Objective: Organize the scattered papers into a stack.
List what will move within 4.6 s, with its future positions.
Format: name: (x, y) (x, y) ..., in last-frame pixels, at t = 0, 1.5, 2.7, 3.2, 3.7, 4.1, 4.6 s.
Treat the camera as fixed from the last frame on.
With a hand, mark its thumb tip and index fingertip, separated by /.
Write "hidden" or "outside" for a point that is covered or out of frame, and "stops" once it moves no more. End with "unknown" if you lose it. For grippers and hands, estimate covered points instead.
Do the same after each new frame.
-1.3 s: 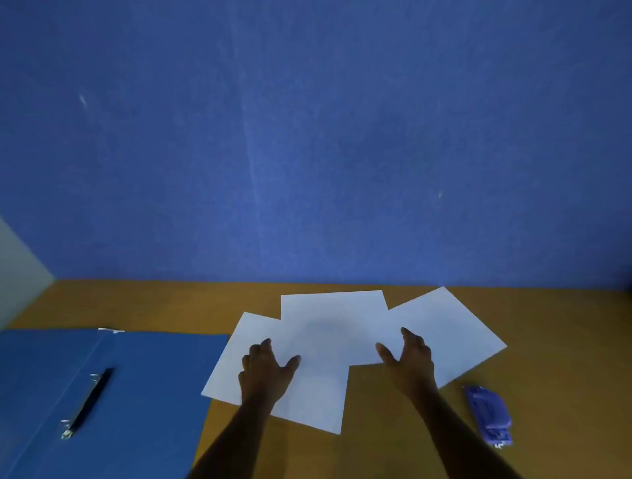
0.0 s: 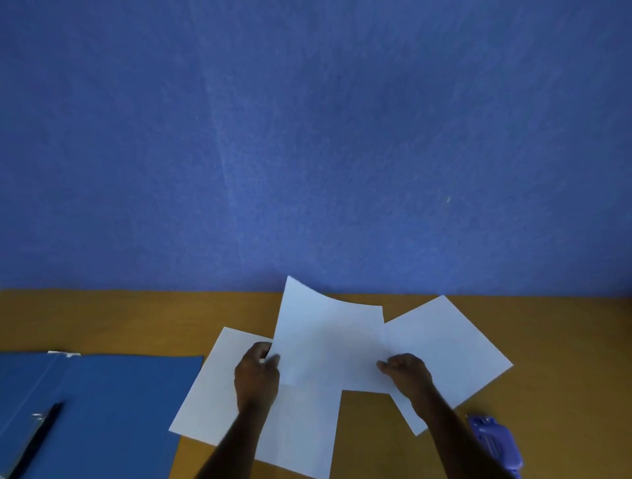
white paper sheet: (330, 341) (416, 348) (399, 326) (376, 314) (387, 310) hidden hidden
white paper sheet: (267, 410) (266, 397) (340, 381) (326, 373) (330, 360) (319, 366) (307, 367)
left hand: (277, 355)/(275, 346) (318, 454)/(293, 388) (280, 343)/(282, 349) (270, 332)/(273, 325) (284, 326)/(273, 317) (282, 339)/(277, 330) (270, 346)/(264, 340)
right hand: (377, 364)/(388, 364) (443, 347)/(444, 345) (388, 358)/(381, 350) (384, 349)/(369, 351) (374, 354)/(367, 338) (380, 383)/(388, 349) (408, 421)/(425, 375)

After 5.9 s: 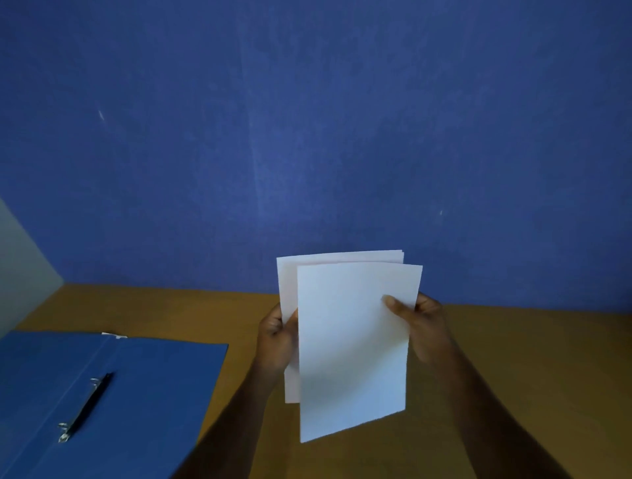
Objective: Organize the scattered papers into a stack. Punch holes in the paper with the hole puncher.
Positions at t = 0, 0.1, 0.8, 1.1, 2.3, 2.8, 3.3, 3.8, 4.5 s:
white paper sheet: (355, 346) (349, 341) (343, 340) (349, 348) (351, 362) (357, 398) (382, 425) (433, 440) (454, 448)
left hand: (302, 313)/(307, 306) (305, 312)/(312, 312) (313, 317)/(305, 303) (316, 315)/(310, 304) (318, 364)/(312, 347) (325, 381)/(316, 367) (345, 405)/(333, 393) (384, 421)/(368, 407) (399, 429)/(382, 416)
right hand: (386, 297)/(385, 290) (382, 298)/(386, 290) (378, 309)/(387, 299) (388, 311)/(391, 307) (375, 379)/(379, 363) (387, 400)/(388, 388) (433, 419)/(435, 409) (508, 431)/(510, 432) (503, 435)/(503, 438)

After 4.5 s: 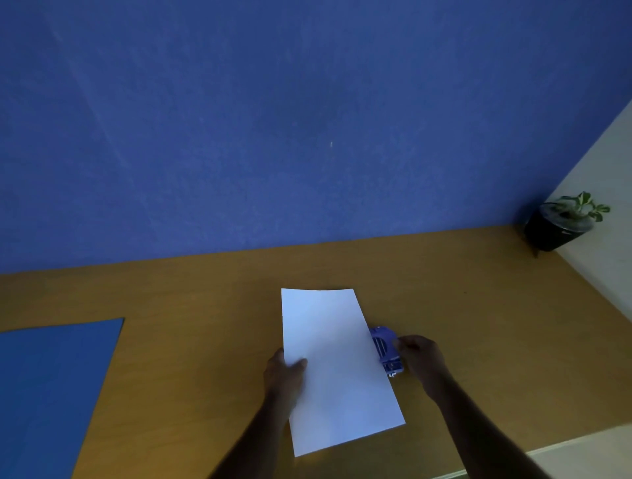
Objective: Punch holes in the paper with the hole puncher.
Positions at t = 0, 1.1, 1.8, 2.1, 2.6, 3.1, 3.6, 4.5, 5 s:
white paper sheet: (335, 366) (342, 366) (342, 370) (344, 369) (345, 369) (345, 367) (344, 364) (305, 358) (301, 341)
left hand: (306, 360)/(292, 352) (315, 359)/(302, 351) (315, 363)/(303, 356) (317, 362)/(305, 354) (318, 361)/(305, 353) (317, 361)/(306, 354) (316, 361)/(305, 353) (282, 354)/(270, 348) (275, 339)/(264, 329)
right hand: (394, 344)/(393, 346) (391, 343)/(400, 355) (392, 343)/(403, 355) (392, 343)/(401, 356) (390, 345)/(400, 356) (390, 346)/(402, 352) (392, 347)/(403, 354) (388, 336)/(400, 327) (343, 322)/(346, 329)

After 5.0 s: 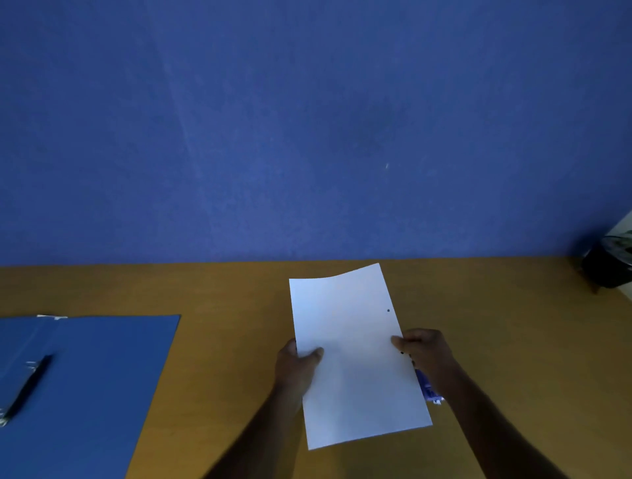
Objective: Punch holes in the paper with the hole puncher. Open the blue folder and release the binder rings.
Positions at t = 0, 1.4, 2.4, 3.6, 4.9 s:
white paper sheet: (354, 356) (360, 348) (369, 390) (376, 367) (376, 367)
blue ring binder folder: (54, 392) (54, 392) (54, 392) (54, 392) outside
left hand: (323, 351)/(312, 340) (330, 319)/(335, 313) (324, 372)/(319, 363) (184, 350)/(179, 343) (52, 368)/(26, 365)
right hand: (391, 341)/(394, 348) (401, 359)/(391, 352) (423, 400)/(420, 393) (250, 356)/(254, 351) (138, 382)/(141, 377)

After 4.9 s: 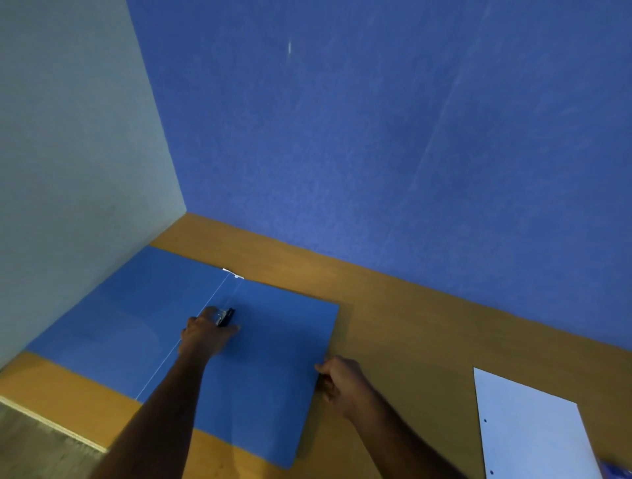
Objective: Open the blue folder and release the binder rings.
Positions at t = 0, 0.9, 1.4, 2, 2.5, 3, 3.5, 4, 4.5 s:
blue ring binder folder: (197, 341) (309, 376) (392, 410) (403, 417) stops
left hand: (240, 325)/(216, 312) (349, 345)/(342, 351) (437, 388)/(404, 373) (466, 410)/(421, 385) (419, 464)/(415, 375) stops
right hand: (313, 371)/(312, 365) (449, 410)/(441, 404) (543, 450)/(533, 432) (545, 467)/(557, 466) (441, 454)/(450, 384) (433, 454)/(436, 372) (431, 450)/(435, 373) (433, 464)/(436, 382) (433, 461)/(435, 383)

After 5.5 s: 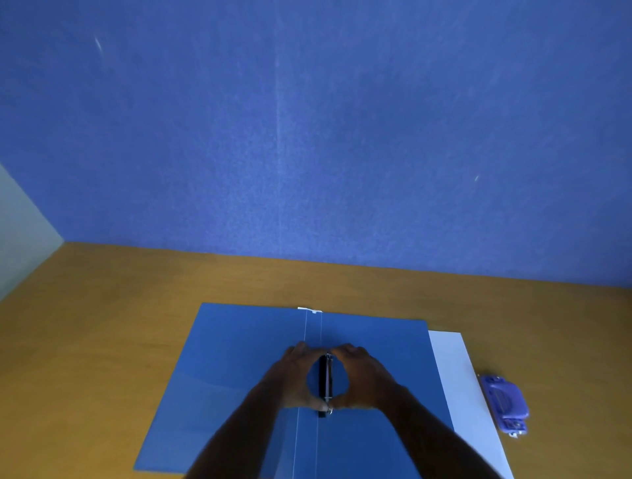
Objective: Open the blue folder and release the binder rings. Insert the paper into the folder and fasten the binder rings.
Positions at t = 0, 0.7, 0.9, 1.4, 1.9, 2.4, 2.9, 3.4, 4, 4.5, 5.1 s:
white paper sheet: (463, 395) (463, 395) (463, 395) (463, 395) (463, 395) (463, 395) (488, 398) (493, 399) (527, 400) (546, 341) (480, 342)
left hand: (329, 411)/(328, 349) (325, 406)/(326, 352) (324, 406)/(325, 353) (323, 409)/(324, 354) (363, 390)/(353, 346) (401, 431)/(396, 369) (401, 432)/(396, 367) (402, 431)/(396, 368) (404, 431)/(396, 369) (439, 349)/(402, 307) (404, 344)/(388, 319)
right hand: (326, 404)/(329, 349) (330, 402)/(330, 349) (333, 403)/(333, 350) (335, 407)/(335, 350) (394, 372)/(408, 338) (442, 367)/(463, 325) (442, 367)/(466, 323) (444, 359)/(464, 331) (520, 371)/(521, 373) (532, 324)/(528, 314) (464, 354)/(476, 335)

